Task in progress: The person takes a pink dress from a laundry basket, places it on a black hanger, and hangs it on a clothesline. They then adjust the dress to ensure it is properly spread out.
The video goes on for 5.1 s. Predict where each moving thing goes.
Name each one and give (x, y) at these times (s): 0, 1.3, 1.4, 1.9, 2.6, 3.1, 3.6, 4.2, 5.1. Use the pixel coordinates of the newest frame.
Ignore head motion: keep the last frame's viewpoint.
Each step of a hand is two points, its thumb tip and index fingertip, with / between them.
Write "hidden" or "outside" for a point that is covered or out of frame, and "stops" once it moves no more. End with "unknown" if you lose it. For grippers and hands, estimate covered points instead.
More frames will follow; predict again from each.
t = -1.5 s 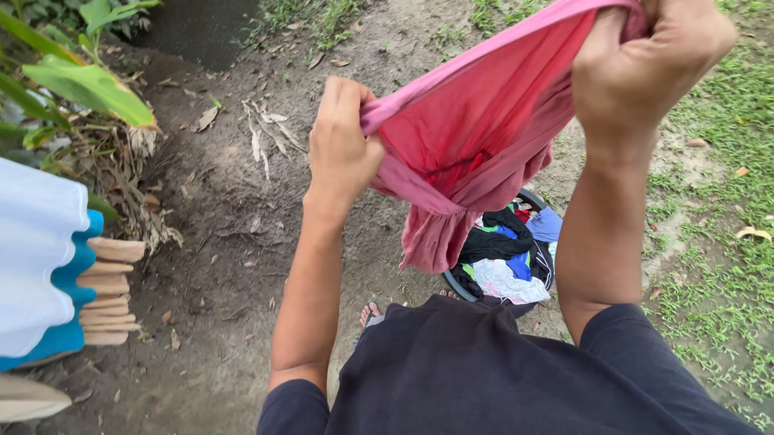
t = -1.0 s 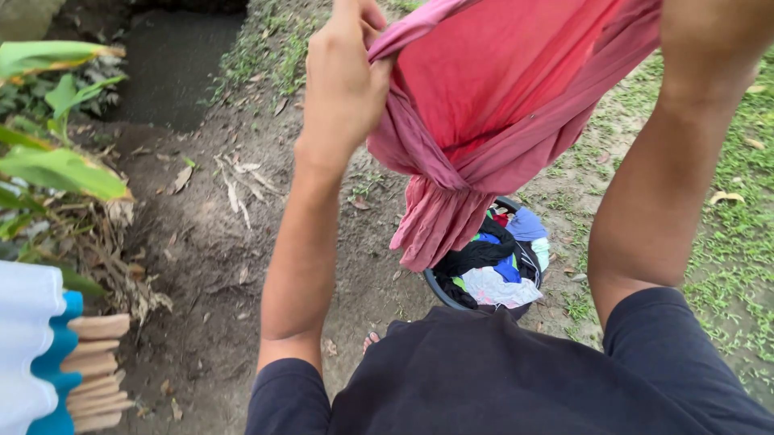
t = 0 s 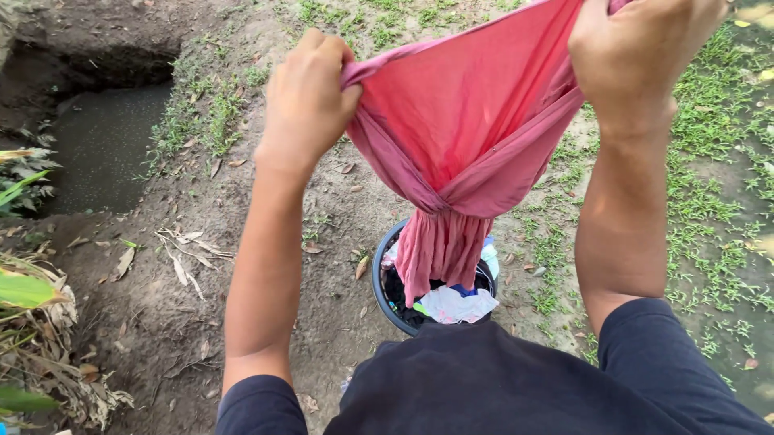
pink dress: (457, 151) (508, 236) (511, 243) (518, 270) (518, 253) (508, 259) (498, 259) (486, 260) (495, 266)
left hand: (347, 76)/(343, 68) (450, 183)/(464, 178) (457, 197)/(471, 189) (477, 241)/(486, 239) (468, 253)/(470, 248) (461, 267)/(462, 262) (457, 274)/(457, 271) (453, 283)/(450, 273) (446, 301)/(443, 287)
right hand: outside/(625, 0) (621, 189)/(610, 179) (624, 210)/(616, 198) (600, 255)/(607, 243) (569, 245)/(574, 236) (550, 267)/(554, 257) (536, 279)/(539, 270) (515, 278)/(516, 275) (505, 273)/(499, 271)

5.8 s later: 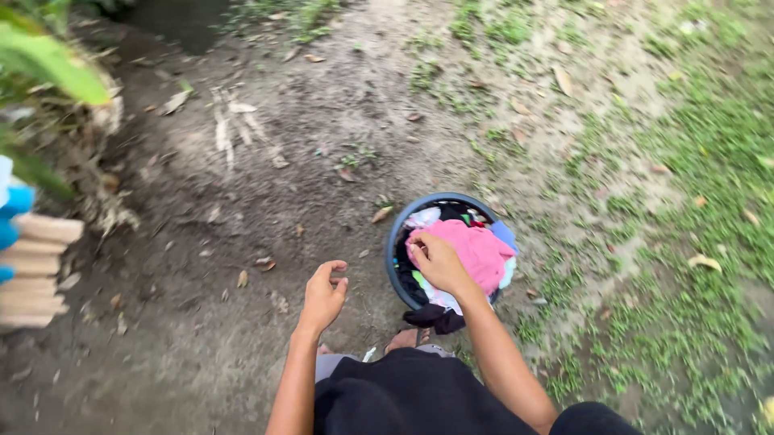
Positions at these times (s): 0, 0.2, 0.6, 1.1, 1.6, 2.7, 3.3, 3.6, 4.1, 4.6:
left hand: (344, 283)/(345, 266) (319, 303)/(319, 286) (227, 354)/(226, 339) outside outside outside outside outside outside outside
right hand: (414, 249)/(410, 245) (383, 257)/(378, 253) (276, 291)/(273, 289) (114, 399)/(124, 394) outside outside outside outside outside outside

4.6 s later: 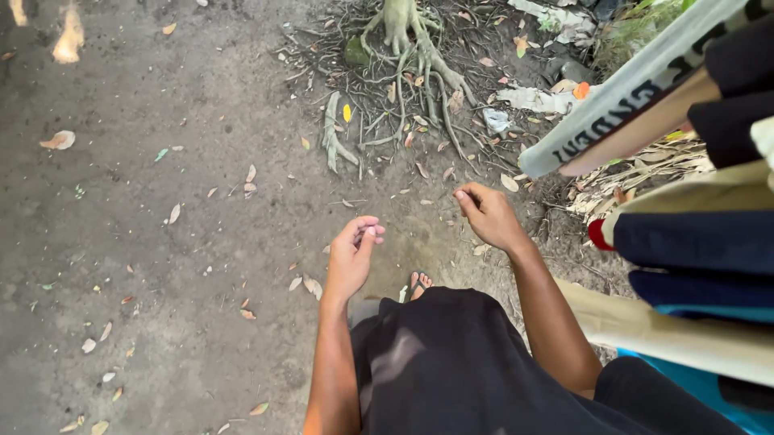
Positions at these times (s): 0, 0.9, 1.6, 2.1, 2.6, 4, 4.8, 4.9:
left hand: (371, 230)/(378, 222) outside outside unknown
right hand: (463, 196)/(455, 200) outside outside outside outside unknown

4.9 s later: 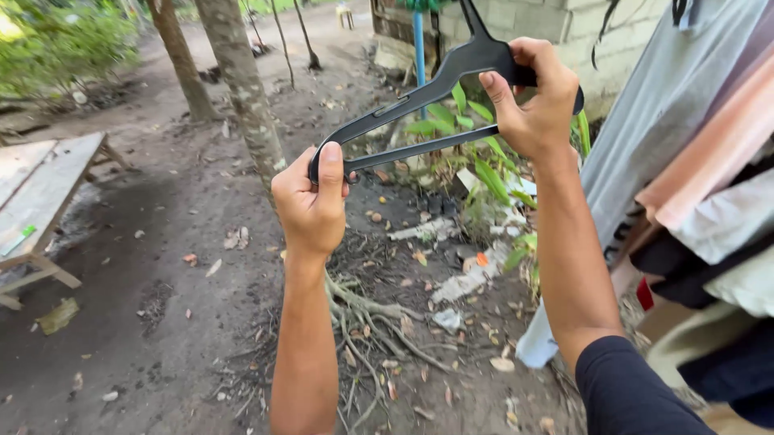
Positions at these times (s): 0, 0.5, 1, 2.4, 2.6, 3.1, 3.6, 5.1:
black plastic hanger: (460, 91) (465, 218) (484, 310) outside outside outside outside hidden
left hand: (331, 151)/(340, 183) (321, 255)/(333, 284) (338, 336)/(354, 362) outside outside outside outside outside
right hand: (484, 75)/(505, 53) (489, 197)/(510, 181) (508, 295)/(529, 279) outside outside outside outside unknown

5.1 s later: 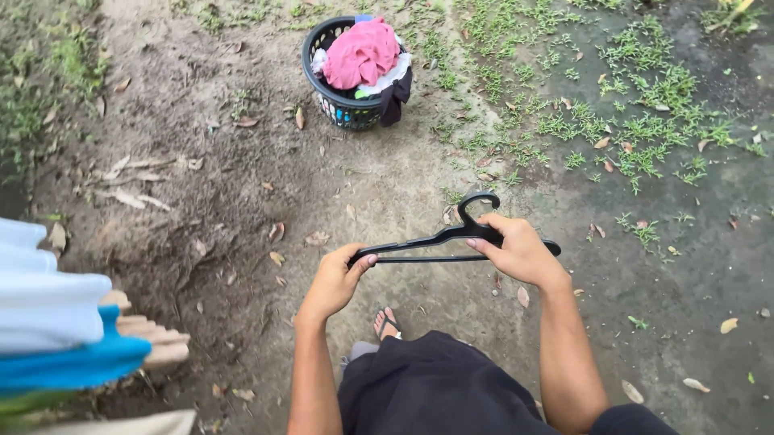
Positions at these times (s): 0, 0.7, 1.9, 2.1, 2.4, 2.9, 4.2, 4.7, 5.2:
black plastic hanger: (457, 242) (423, 194) (450, 75) (439, 65) (423, 51) (399, 38) (424, 17) (419, 21) (424, 31)
left hand: (372, 259)/(375, 256) (345, 210)/(348, 208) (389, 114)/(387, 118) (381, 99)/(380, 103) (364, 79)/(364, 82) (344, 60)/(348, 57) (372, 121)/(371, 119) (379, 129)/(374, 127) (375, 111)/(372, 114)
right hand: (476, 247)/(474, 232) (433, 190)/(435, 185) (453, 63)/(457, 63) (447, 60)/(449, 58) (433, 39)/(434, 45) (412, 34)/(410, 38) (440, 22)/(433, 18) (435, 21)/(429, 20) (436, 32)/(432, 32)

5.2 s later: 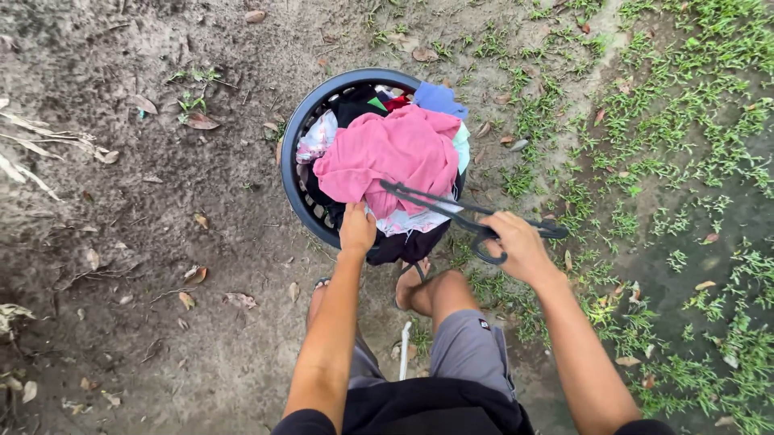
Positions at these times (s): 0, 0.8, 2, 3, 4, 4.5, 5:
pink dress: (387, 157) (387, 181) (378, 312) (240, 374) outside outside outside
black plastic hanger: (474, 217) (458, 249) (461, 251) outside outside outside outside
left hand: (368, 217)/(366, 211) (387, 235)/(394, 224) (339, 271)/(330, 249) outside outside outside outside
right hand: (486, 237)/(482, 229) (458, 254)/(453, 247) (449, 253)/(474, 255) (303, 241)/(287, 224) (266, 152)/(232, 146) (184, 203)/(145, 234) (1, 394)/outside

